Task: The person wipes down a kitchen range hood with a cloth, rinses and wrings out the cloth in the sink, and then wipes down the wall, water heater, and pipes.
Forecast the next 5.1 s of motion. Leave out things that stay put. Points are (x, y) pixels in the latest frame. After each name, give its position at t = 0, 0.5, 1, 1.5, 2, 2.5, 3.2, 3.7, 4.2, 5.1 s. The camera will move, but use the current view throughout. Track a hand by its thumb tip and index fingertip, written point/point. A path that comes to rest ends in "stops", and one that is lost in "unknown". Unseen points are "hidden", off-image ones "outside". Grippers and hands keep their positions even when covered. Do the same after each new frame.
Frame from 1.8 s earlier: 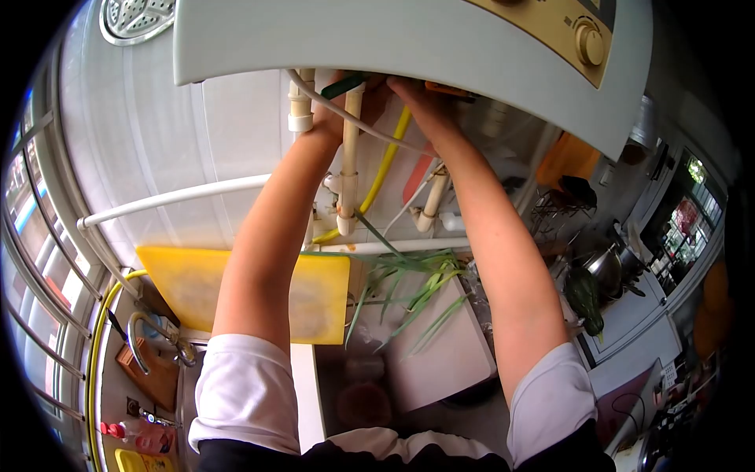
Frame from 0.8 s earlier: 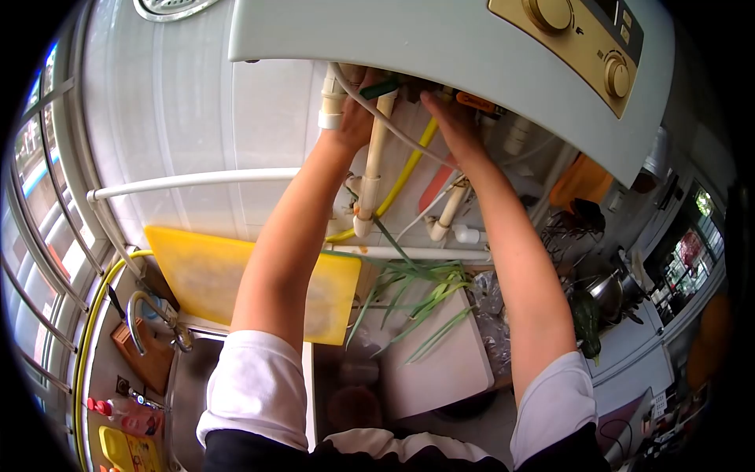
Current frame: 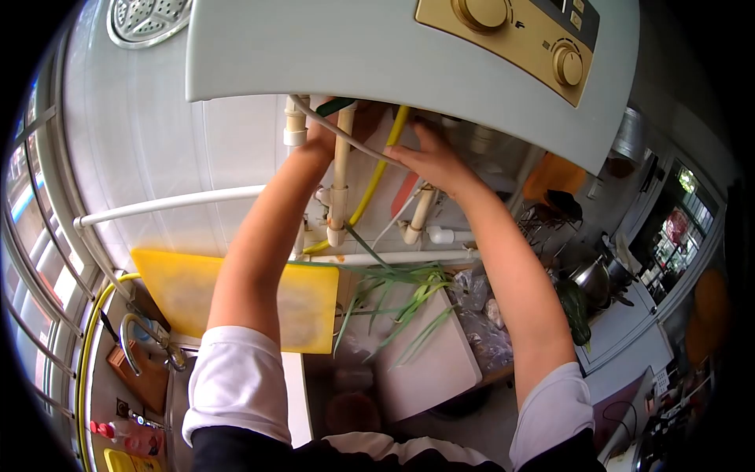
grey-mauve cloth: (368, 118) (360, 140) (296, 159) (268, 247) (284, 262) (306, 189) (271, 218) (290, 191) (294, 196) (298, 199)
left hand: (365, 116)/(373, 103) (342, 149)/(363, 133) (260, 169)/(276, 153) (236, 248)/(248, 225) (275, 263)/(266, 239) (308, 185)/(308, 169) (263, 224)/(263, 215) (289, 192)/(290, 182) (293, 195)/(292, 185) (286, 187)/(285, 184)
right hand: (383, 149)/(403, 119) (398, 155)/(404, 150) (424, 164)/(420, 148) (316, 247)/(311, 220) (301, 267)/(291, 255) (332, 218)/(338, 205) (354, 181)/(354, 162) (329, 172)/(336, 155) stops

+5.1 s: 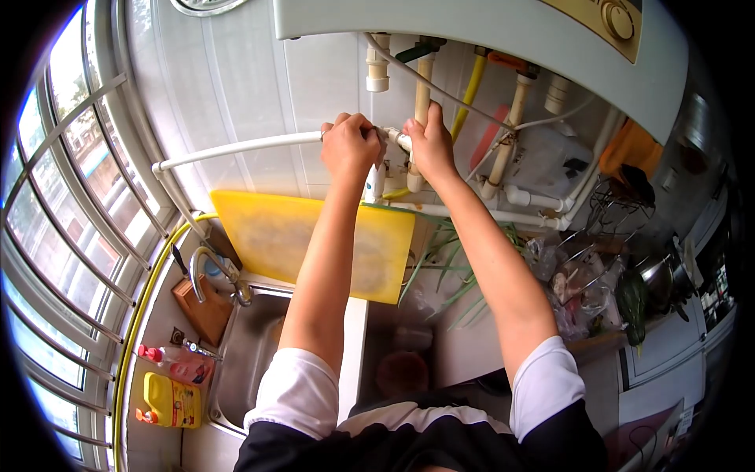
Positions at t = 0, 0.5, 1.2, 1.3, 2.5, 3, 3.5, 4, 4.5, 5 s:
grey-mauve cloth: (380, 144) (380, 136) (357, 141) (365, 135) (351, 132) (393, 129) (363, 145) (393, 147) (397, 144) (399, 137)
left hand: (369, 132)/(368, 130) (373, 124)/(369, 119) (352, 137)/(348, 137) (357, 130)/(352, 131) (381, 123)/(375, 113) (374, 123)/(368, 113) (361, 138)/(355, 139) (382, 132)/(383, 130) (391, 131)/(397, 129) (389, 127)/(391, 128)

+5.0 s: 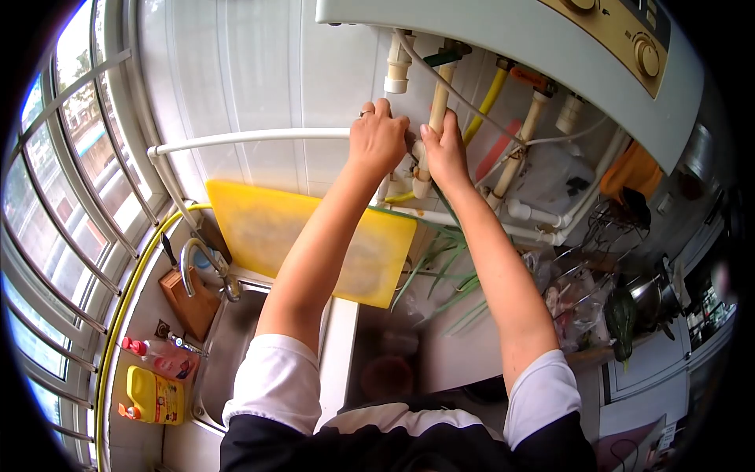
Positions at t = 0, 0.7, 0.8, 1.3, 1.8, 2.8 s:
grey-mauve cloth: (409, 142) (388, 161) (384, 147) (401, 161) (409, 180) (401, 164)
left hand: (400, 130)/(401, 131) (381, 146)/(385, 135) (376, 134)/(378, 123) (421, 139)/(408, 143) (393, 169)/(388, 151) (420, 149)/(422, 164)

